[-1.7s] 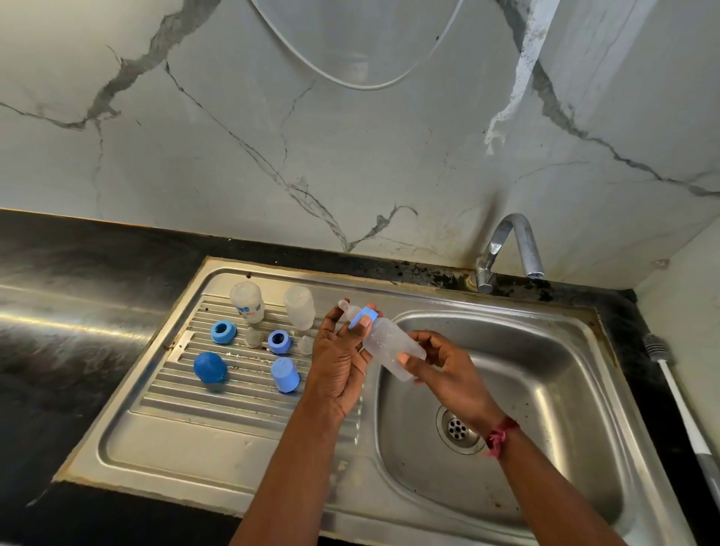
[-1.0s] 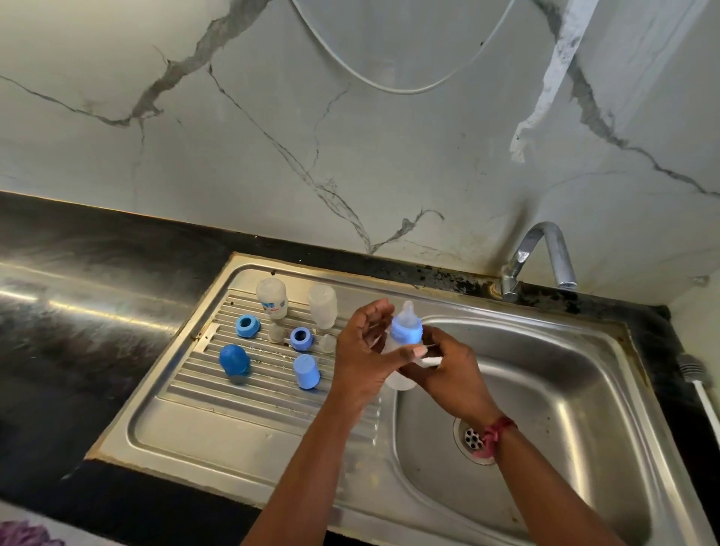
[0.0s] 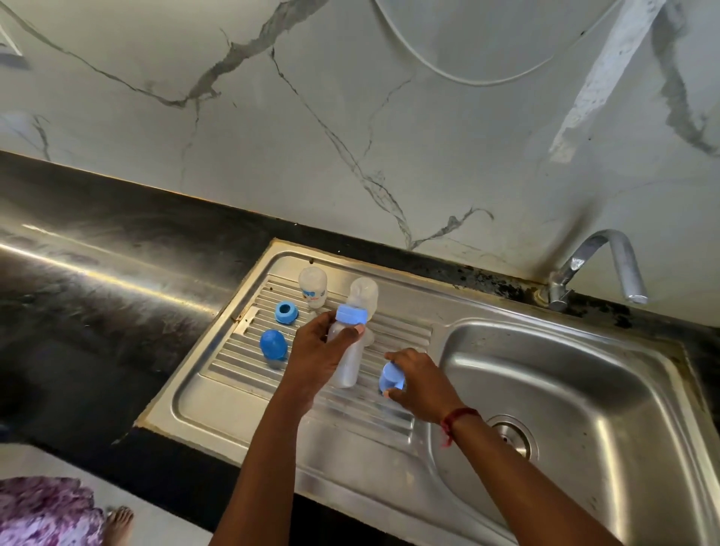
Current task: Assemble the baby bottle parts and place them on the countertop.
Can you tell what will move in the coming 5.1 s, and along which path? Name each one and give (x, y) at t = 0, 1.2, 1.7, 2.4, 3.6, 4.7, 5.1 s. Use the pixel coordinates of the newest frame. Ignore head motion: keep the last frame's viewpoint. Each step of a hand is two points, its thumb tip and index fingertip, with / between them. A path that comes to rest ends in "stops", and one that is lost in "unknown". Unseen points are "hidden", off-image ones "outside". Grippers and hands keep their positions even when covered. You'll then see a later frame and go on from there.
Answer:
frosted baby bottle with blue collar and teat: (348, 347) (442, 355) (444, 354) (444, 343) (268, 267) (228, 254) (230, 254)
light blue bottle cap: (391, 377) (498, 340) (494, 344) (489, 320) (270, 234) (220, 227) (218, 225)
left hand: (358, 324)/(349, 313) (471, 372)/(451, 343) (475, 369)/(453, 342) (481, 351)/(453, 324) (228, 290)/(210, 271) (199, 280)/(186, 267) (209, 267)/(195, 250)
right hand: (387, 391)/(386, 355) (502, 336)/(506, 320) (495, 341)/(497, 327) (483, 321)/(493, 297) (254, 268)/(270, 239) (218, 254)/(229, 230) (234, 256)/(242, 220)

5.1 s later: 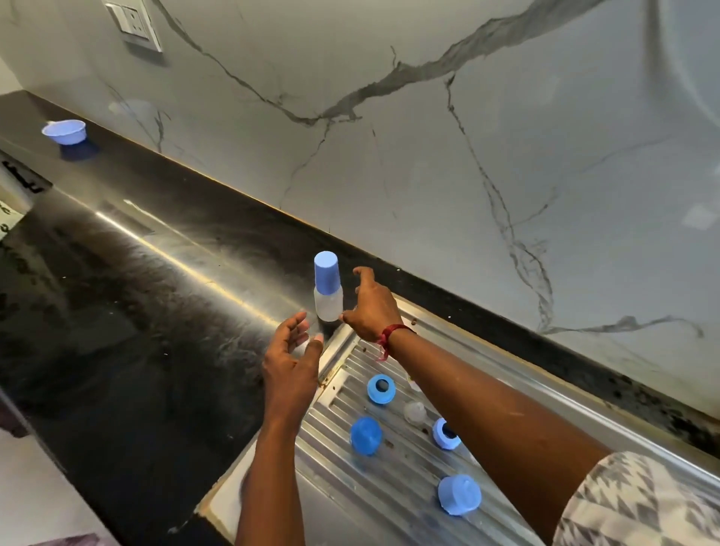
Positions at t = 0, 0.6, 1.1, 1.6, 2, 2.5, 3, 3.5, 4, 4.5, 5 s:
light blue collar ring: (446, 433) (446, 433) (446, 433) (446, 433) (446, 433) (453, 433) (464, 422) (558, 482) (599, 521) (604, 529) (618, 545)
clear silicone teat: (484, 454) (484, 454) (484, 454) (484, 454) (484, 453) (495, 461) (538, 466) (609, 521) outside outside outside
left hand: (317, 333)/(304, 309) (429, 434)/(422, 401) (477, 458)/(472, 441) (456, 450)/(447, 430) (461, 431)/(455, 402) (460, 439)/(454, 427) (477, 438)/(466, 413) (570, 495)/(575, 488) (598, 529)/outside (616, 545)/(619, 534) outside
right hand: (340, 314)/(355, 270) (461, 400)/(462, 377) (544, 471)/(549, 467) (525, 484)/(517, 467) (489, 460)/(497, 441) (501, 462)/(510, 463) (532, 475)/(541, 465) (611, 541)/(637, 536) outside outside outside/(643, 545)

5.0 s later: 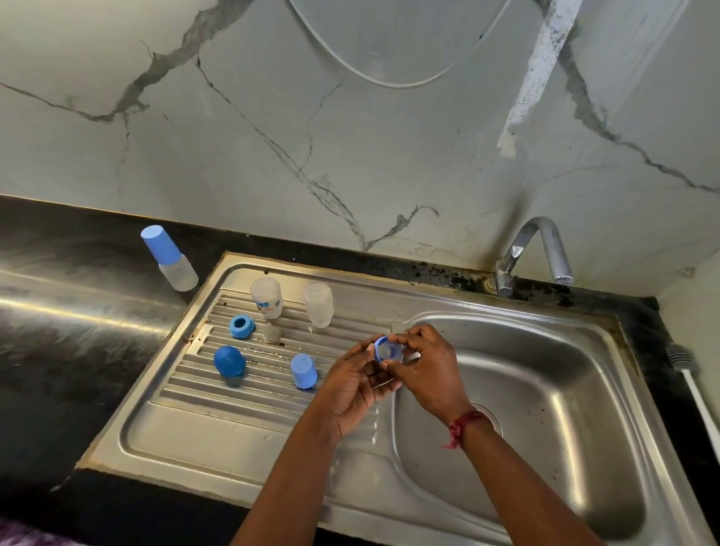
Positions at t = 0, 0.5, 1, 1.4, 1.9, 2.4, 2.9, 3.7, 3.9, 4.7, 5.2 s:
light blue collar ring: (386, 349) (386, 355) (389, 365) (388, 369) (386, 372) (392, 368) (396, 366) (391, 373) (389, 364) (387, 354) (387, 364)
clear silicone teat: (390, 351) (386, 357) (389, 367) (389, 370) (387, 373) (392, 370) (396, 367) hidden hidden (387, 354) (384, 353)
left hand: (378, 351)/(390, 343) (389, 361)/(397, 358) (387, 367)/(395, 363) (384, 369)/(393, 364) (383, 373)/(398, 365) (385, 367)/(392, 366) (392, 370)/(389, 361) (381, 369)/(386, 357) (378, 363)/(385, 359) (378, 356)/(380, 347) (376, 364)/(386, 353)
right hand: (384, 363)/(386, 337) (393, 362)/(389, 339) (404, 364)/(390, 356) (401, 372)/(393, 363) (398, 367)/(387, 363) (397, 370)/(384, 365) (395, 377)/(400, 366) (390, 368)/(388, 363) (392, 360)/(387, 356) (385, 361)/(389, 349) (385, 362)/(384, 359)

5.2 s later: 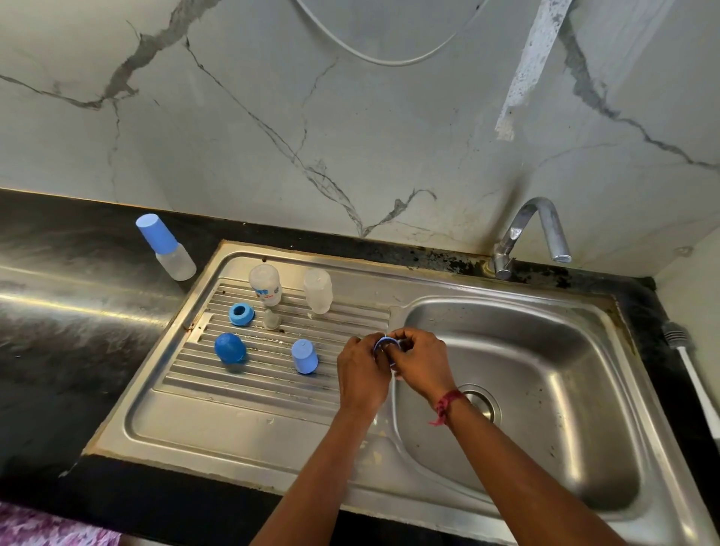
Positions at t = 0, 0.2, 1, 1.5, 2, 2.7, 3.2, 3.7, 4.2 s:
light blue collar ring: (387, 347) (385, 351) (373, 350) (352, 341) (313, 329) (282, 309) (277, 306) (280, 312) (319, 315)
clear silicone teat: (384, 336) (383, 336) (378, 334) (356, 325) (312, 318) (267, 318) (261, 317) (279, 319) (300, 320)
frosted baby bottle body: (317, 290) (317, 290) (317, 290) (317, 290) (317, 290) (317, 290) (313, 294) (344, 296) (377, 303)
left hand: (375, 347)/(385, 336) (375, 350)/(385, 339) (366, 352)/(367, 338) (370, 347)/(351, 327) (331, 322)/(306, 314) (294, 310)/(267, 304) (291, 307)/(271, 296) (283, 310)/(280, 301) (319, 315)/(319, 304)
right hand: (385, 345)/(384, 342) (385, 346)/(385, 345) (376, 343)/(380, 331) (355, 341)/(358, 318) (332, 326)/(329, 314) (329, 298)/(326, 283) (323, 300)/(294, 274) (349, 308)/(344, 275) (396, 324)/(398, 284)

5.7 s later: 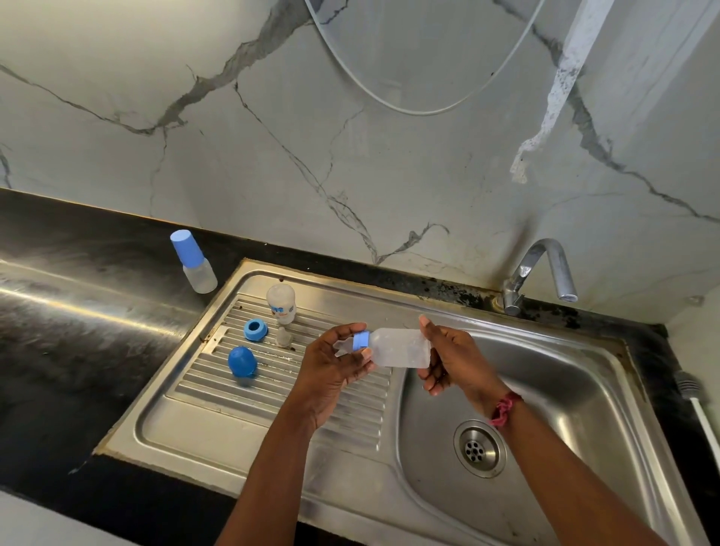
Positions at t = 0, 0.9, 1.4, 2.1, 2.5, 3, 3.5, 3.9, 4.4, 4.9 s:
light blue bottle cap: (317, 382) (317, 382) (317, 382) (317, 382) (317, 382) (317, 382) (319, 375) (321, 376) (364, 332) (363, 338)
light blue collar ring: (361, 343) (357, 343) (359, 342) (338, 352) (319, 329) (279, 316) (253, 331) (260, 337) (304, 349) (335, 352)
clear silicone teat: (343, 344) (340, 346) (342, 342) (319, 354) (301, 319) (273, 299) (254, 314) (269, 317) (317, 336) hidden
frosted baby bottle body: (399, 348) (395, 347) (397, 349) (375, 361) (346, 350) (288, 348) (255, 364) (248, 369) (284, 364) (312, 364)
left hand: (373, 354)/(368, 330) (369, 352)/(365, 330) (370, 357)/(365, 328) (346, 361)/(343, 337) (314, 342)/(292, 307) (295, 335)/(286, 325) (263, 344)/(245, 332) (263, 351)/(251, 336) (304, 374)/(287, 344) (331, 376)/(315, 342)
right hand: (425, 319)/(410, 345) (399, 374)/(407, 322) (408, 341)/(407, 348) (374, 387)/(378, 342) (337, 373)/(351, 340) (282, 369)/(295, 345) (305, 385)/(308, 345) (310, 378)/(308, 356) (366, 324)/(362, 319) (365, 327)/(364, 315)

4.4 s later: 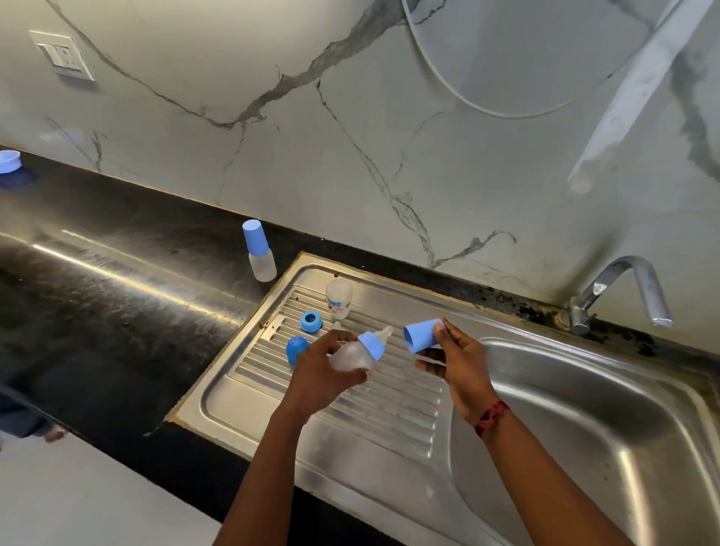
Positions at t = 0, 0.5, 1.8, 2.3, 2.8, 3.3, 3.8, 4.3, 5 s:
light blue bottle cap: (423, 335) (424, 342) (395, 326) (333, 328) (281, 276) (247, 256) (230, 255) (217, 262) (215, 260)
light blue collar ring: (371, 346) (404, 353) (385, 343) (322, 348) (275, 290) (248, 267) (233, 266) (220, 274) (220, 273)
frosted baby bottle body: (350, 358) (379, 362) (373, 363) (310, 367) (269, 310) (249, 276) (235, 276) (225, 283) (227, 286)
left hand: (370, 370)/(354, 339) (396, 376)/(383, 340) (393, 365)/(372, 336) (338, 375)/(318, 337) (263, 328)/(232, 288) (224, 289)/(211, 271) (205, 292)/(193, 278) (196, 304)/(183, 291) (299, 309)/(297, 306)
right hand: (434, 327)/(428, 322) (435, 331)/(432, 318) (396, 326)/(409, 298) (318, 367)/(319, 343) (271, 309)/(285, 292) (245, 287)/(255, 270) (231, 287)/(241, 270) (227, 298)/(239, 270) (343, 312)/(346, 304)

